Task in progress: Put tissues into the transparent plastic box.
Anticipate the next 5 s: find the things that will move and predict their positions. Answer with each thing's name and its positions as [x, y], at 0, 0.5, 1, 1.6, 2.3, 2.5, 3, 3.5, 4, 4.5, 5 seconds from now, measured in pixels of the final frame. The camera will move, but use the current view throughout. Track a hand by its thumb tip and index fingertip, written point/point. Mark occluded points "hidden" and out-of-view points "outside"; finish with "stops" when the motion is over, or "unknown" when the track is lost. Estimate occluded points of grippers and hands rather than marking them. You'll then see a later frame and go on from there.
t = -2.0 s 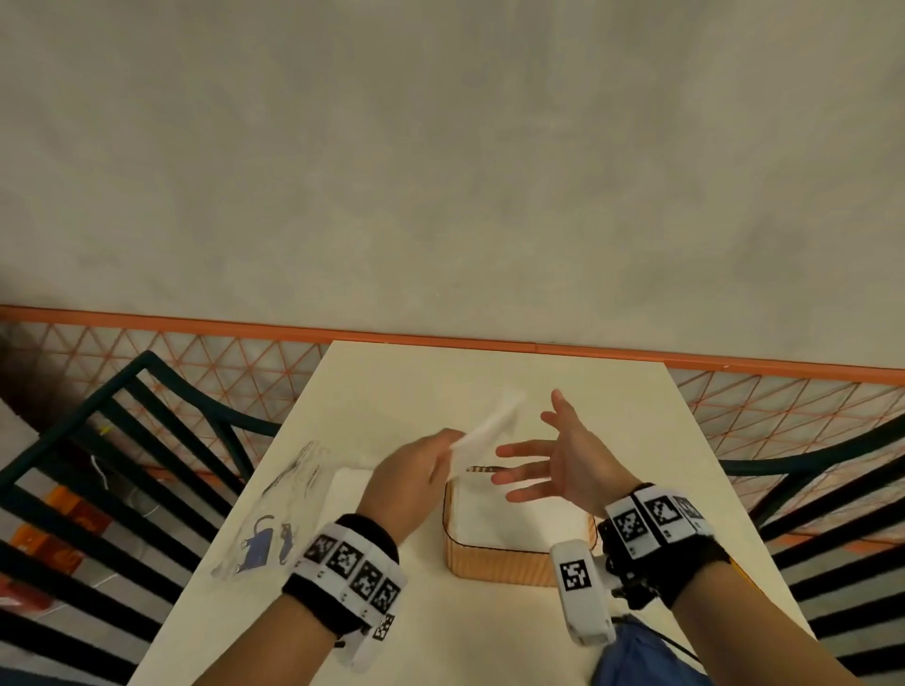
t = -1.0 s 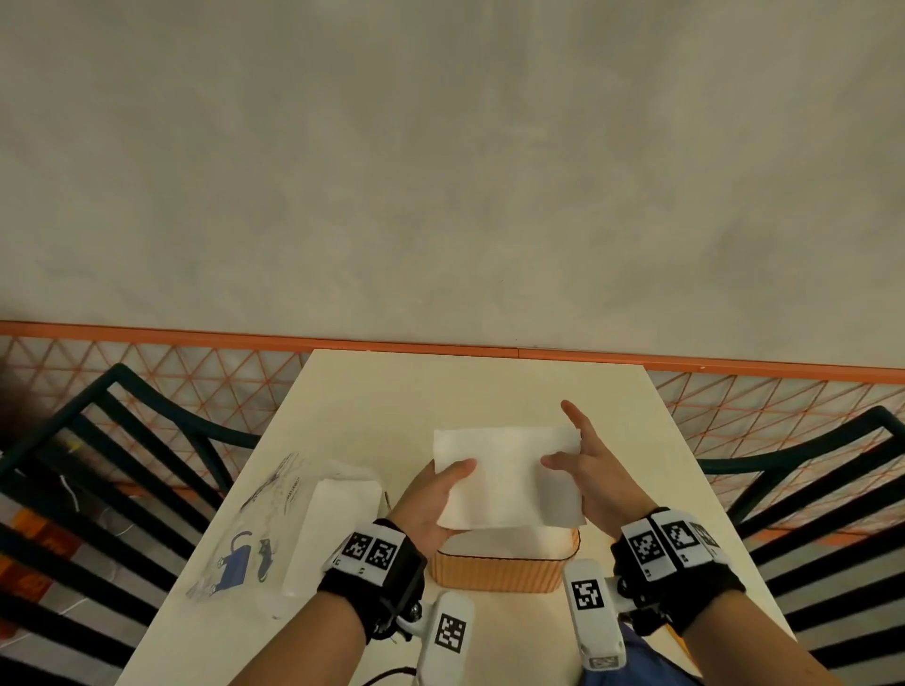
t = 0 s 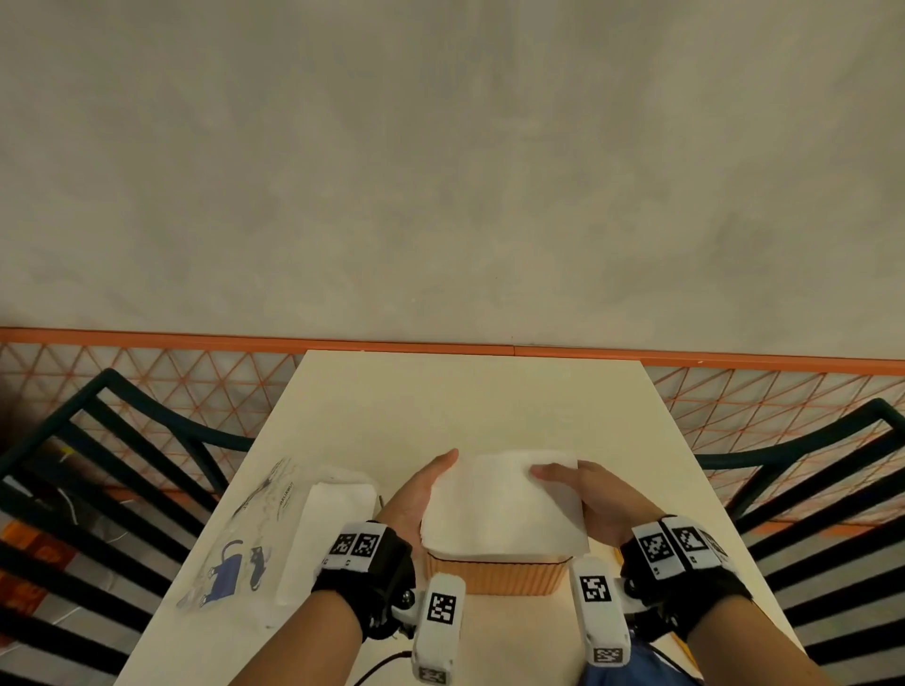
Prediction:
white tissue sheet: [503, 504] [495, 495] [503, 515] [495, 519] [497, 520] [498, 522] [498, 520] [501, 514] [502, 519] [498, 518] [497, 526]
left hand: [462, 450]/[471, 468] [454, 479]/[460, 473] [455, 501]/[449, 493] [458, 546]/[482, 507] [472, 519]/[479, 505] [462, 513]/[475, 504] [460, 491]/[458, 496] [460, 474]/[458, 474] [445, 544]/[455, 525] [457, 577]/[459, 556] [463, 534]/[468, 504]
right hand: [532, 471]/[525, 472] [532, 480]/[523, 481] [556, 519]/[563, 531] [532, 541]/[507, 487] [527, 546]/[511, 506] [525, 530]/[516, 514] [541, 508]/[533, 506] [543, 490]/[543, 493] [550, 502]/[540, 502] [550, 515]/[541, 505] [634, 553]/[649, 503]

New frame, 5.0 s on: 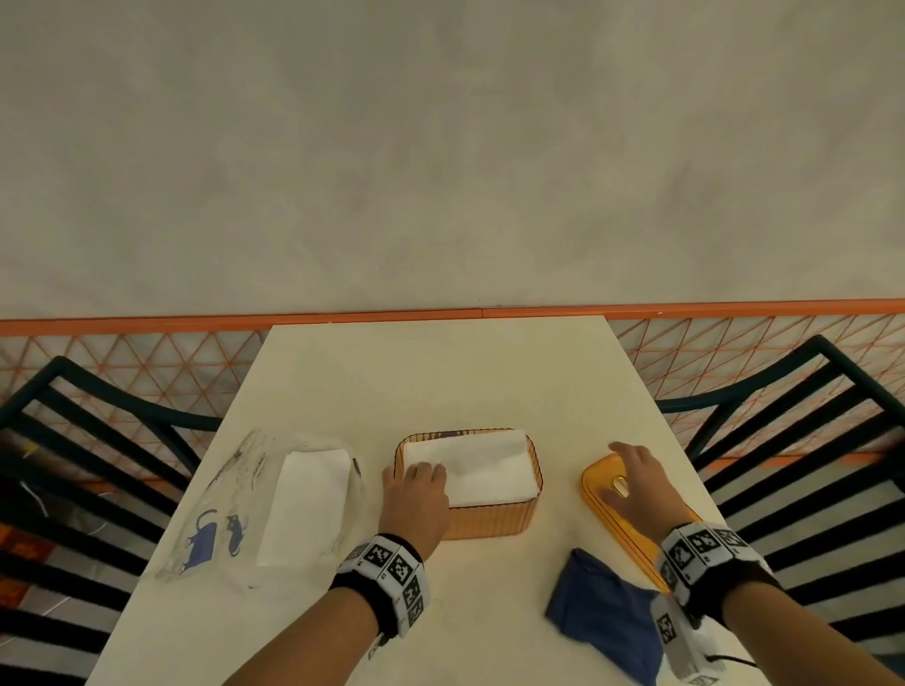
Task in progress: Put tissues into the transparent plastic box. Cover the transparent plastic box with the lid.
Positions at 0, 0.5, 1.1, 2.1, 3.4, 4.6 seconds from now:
white tissue sheet: [470, 468] [470, 468] [470, 468] [470, 468] [472, 468] [448, 469]
orange slotted plastic lid: [633, 518] [653, 518] [479, 437] [454, 465] [467, 473] [467, 473]
left hand: [435, 485]/[439, 458] [422, 549]/[434, 505] [421, 536]/[430, 517] [386, 476]/[390, 452] [466, 450]/[464, 441] [441, 452]/[439, 448]
right hand: [595, 488]/[609, 443] [623, 558]/[658, 485] [501, 499]/[477, 388] [492, 520]/[451, 423] [478, 476]/[490, 475] [465, 481]/[453, 482]

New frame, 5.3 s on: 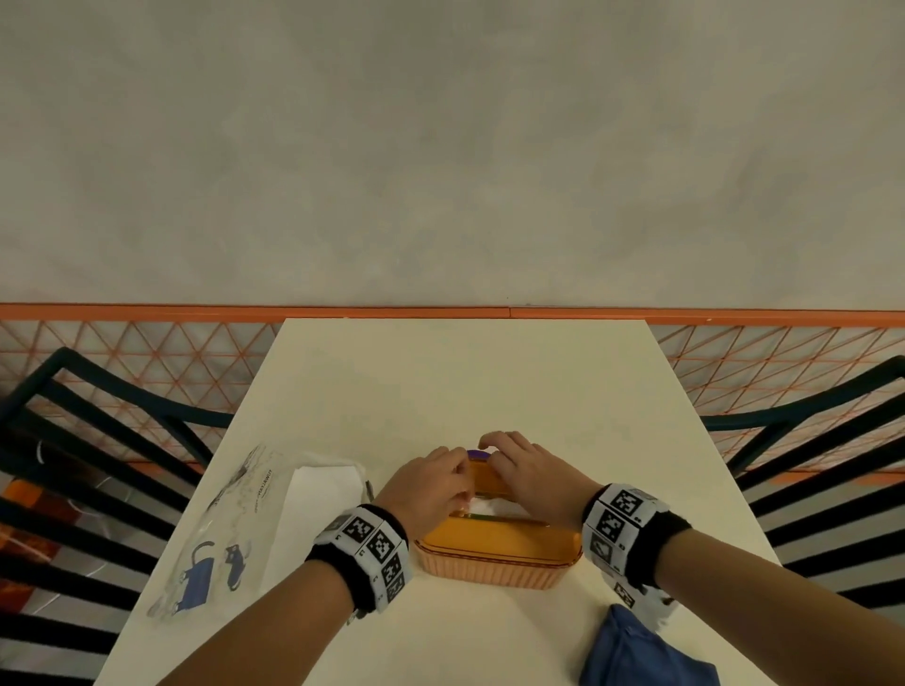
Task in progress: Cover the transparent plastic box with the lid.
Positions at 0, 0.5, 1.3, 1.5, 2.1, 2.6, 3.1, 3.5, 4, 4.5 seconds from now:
left hand: [474, 487]/[472, 482] [480, 471]/[477, 472] [471, 483]/[470, 478] [463, 513]/[459, 508] [443, 483]/[443, 482] [445, 478]/[443, 484] [444, 483]/[438, 490] [438, 478]/[435, 489] stops
right hand: [484, 502]/[490, 466] [496, 492]/[491, 476] [498, 533]/[495, 507] [526, 532]/[523, 515] [541, 491]/[542, 485] [550, 486]/[548, 480] [549, 491]/[557, 493] [583, 485]/[578, 485] [540, 500]/[536, 490] [562, 493]/[557, 492]

